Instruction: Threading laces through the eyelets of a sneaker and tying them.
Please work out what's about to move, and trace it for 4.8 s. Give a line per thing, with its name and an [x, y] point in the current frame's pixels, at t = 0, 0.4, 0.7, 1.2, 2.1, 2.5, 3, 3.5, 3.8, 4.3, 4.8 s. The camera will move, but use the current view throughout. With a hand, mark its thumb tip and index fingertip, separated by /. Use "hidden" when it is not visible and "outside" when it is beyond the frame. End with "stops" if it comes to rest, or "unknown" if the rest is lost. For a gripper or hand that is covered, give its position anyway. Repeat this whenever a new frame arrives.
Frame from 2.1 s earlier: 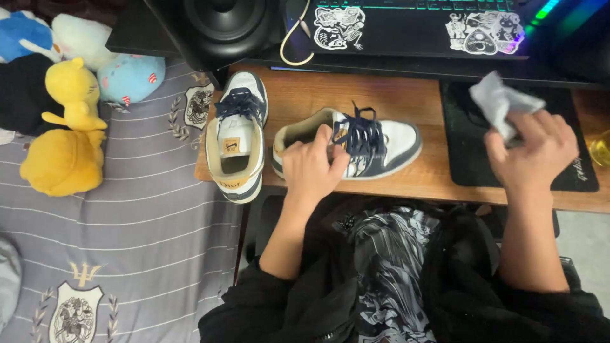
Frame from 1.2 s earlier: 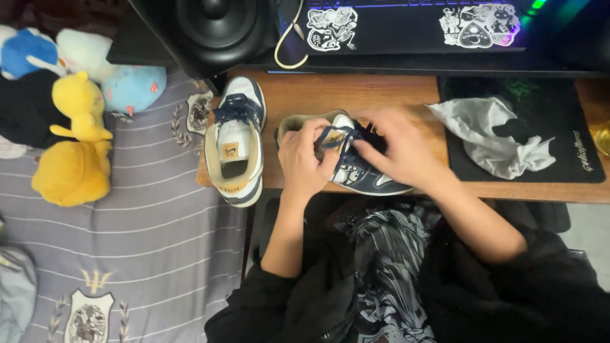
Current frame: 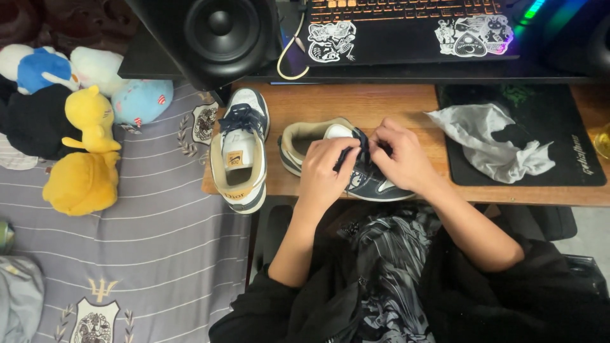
navy shoelace: [361, 152] [360, 150] [354, 149] [353, 151] [364, 160] [368, 160] [374, 160] [371, 161] [357, 159] [357, 154] [383, 142]
left hand: [356, 148]/[360, 144] [349, 146]/[355, 138] [345, 143]/[340, 130] [354, 156]/[338, 142] [358, 152]/[367, 143] [366, 151]/[369, 144] [360, 153]/[367, 150] [358, 153]/[363, 147] [355, 147]/[358, 143] [358, 150]/[358, 139] [364, 152]/[367, 132]
right hand: [369, 147]/[374, 150] [368, 145]/[379, 149] [357, 148]/[359, 133] [352, 158]/[348, 143] [372, 154]/[374, 156] [395, 163]/[393, 171] [566, 136]/[560, 151] [472, 97]/[469, 107] [380, 147]/[392, 112] [375, 149]/[367, 146] [469, 131]/[472, 125]

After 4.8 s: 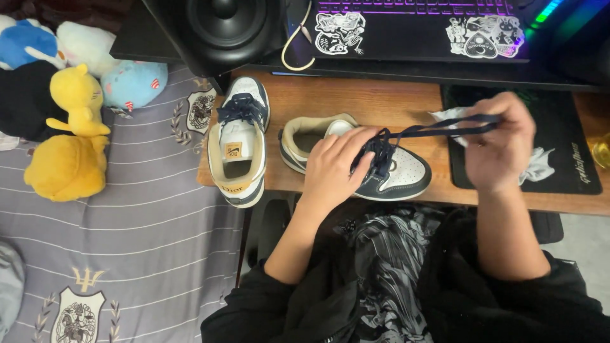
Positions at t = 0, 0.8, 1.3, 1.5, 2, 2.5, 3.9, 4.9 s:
navy shoelace: [396, 141] [384, 147] [371, 152] [372, 147] [373, 153] [372, 147] [356, 155] [371, 149]
left hand: [371, 150]/[375, 129] [365, 154]/[368, 144] [358, 148]/[368, 143] [367, 154]/[368, 132] [361, 143]/[365, 139] [341, 140]/[347, 134] [305, 129]/[279, 106] [346, 151]/[335, 142]
right hand: [481, 133]/[485, 128] [429, 103]/[442, 78] [361, 150]/[356, 143] [368, 143]/[372, 142] [374, 143]/[381, 152] [386, 123]/[391, 120] [355, 164]/[352, 145] [396, 104]/[397, 102]

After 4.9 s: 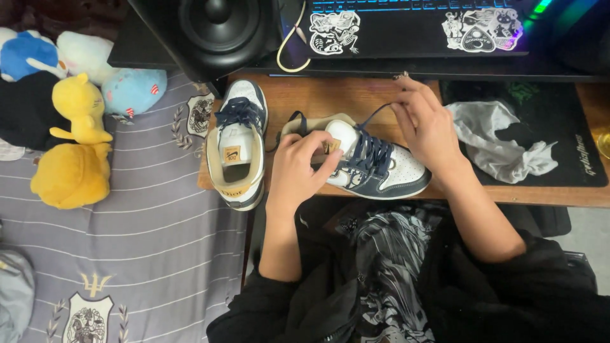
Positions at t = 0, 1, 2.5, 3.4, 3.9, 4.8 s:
navy shoelace: [370, 149] [372, 156] [371, 159] [372, 154] [376, 159] [379, 170]
left hand: [344, 153]/[332, 144] [347, 149]/[330, 164] stops
right hand: [394, 103]/[395, 100] [348, 163]/[357, 160] [349, 169]/[362, 171] [366, 162]/[381, 169] [361, 167]/[372, 172] [349, 172]/[362, 173]

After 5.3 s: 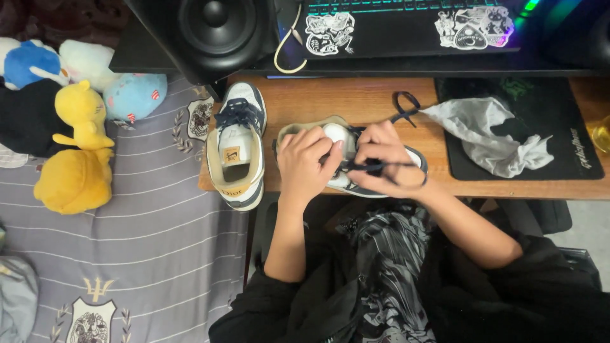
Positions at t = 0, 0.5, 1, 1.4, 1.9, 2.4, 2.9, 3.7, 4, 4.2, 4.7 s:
navy shoelace: [376, 166] [385, 162] [387, 159] [387, 164] [379, 172] [392, 156] [389, 133] [371, 152] [368, 148] [365, 149] [369, 154]
left hand: [345, 143]/[328, 159] [345, 142]/[327, 159] [344, 143]/[328, 159] [344, 144]/[328, 160] [346, 146]/[329, 160] [345, 146]/[328, 161] [339, 142]/[334, 149] [342, 144]/[343, 120] stops
right hand: [349, 174]/[362, 173] [357, 167]/[372, 171] [364, 162]/[378, 170] [356, 168]/[369, 175] [348, 170]/[360, 173] [370, 149]/[376, 155] [436, 105]/[433, 116] [364, 124]/[368, 131] [348, 147]/[352, 150] [353, 138]/[355, 121] [358, 131]/[362, 131]

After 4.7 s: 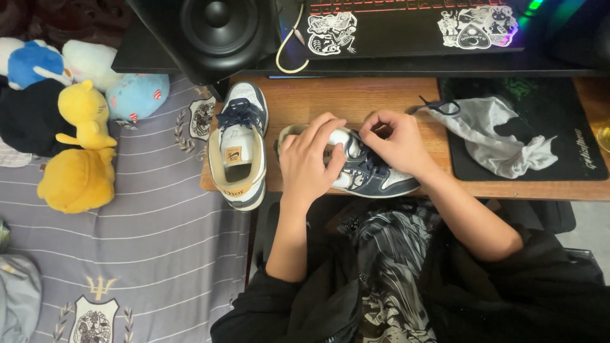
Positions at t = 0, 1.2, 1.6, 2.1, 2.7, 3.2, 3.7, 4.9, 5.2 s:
navy shoelace: [371, 154] [370, 153] [371, 145] [373, 140] [374, 139] [367, 143] [369, 141] [369, 137] [374, 135]
right hand: [359, 131]/[363, 131] [356, 131]/[355, 126] [363, 122]/[363, 115] [376, 110]/[373, 113] [379, 111]/[378, 116] [351, 131]/[353, 130] [358, 129]/[358, 128] [353, 131]/[357, 132] [368, 118]/[369, 123]

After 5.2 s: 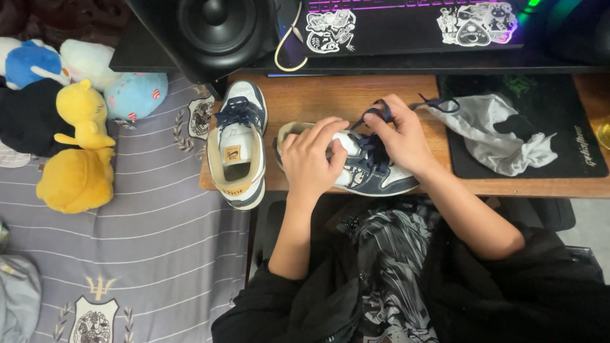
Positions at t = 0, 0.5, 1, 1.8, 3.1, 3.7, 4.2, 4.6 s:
right hand: [368, 117]/[369, 122] [384, 103]/[393, 106] [353, 126]/[354, 111] [355, 126]/[357, 122] [367, 110]/[371, 113] [359, 173]/[357, 154] [366, 169]/[370, 159] [362, 174]/[374, 167]

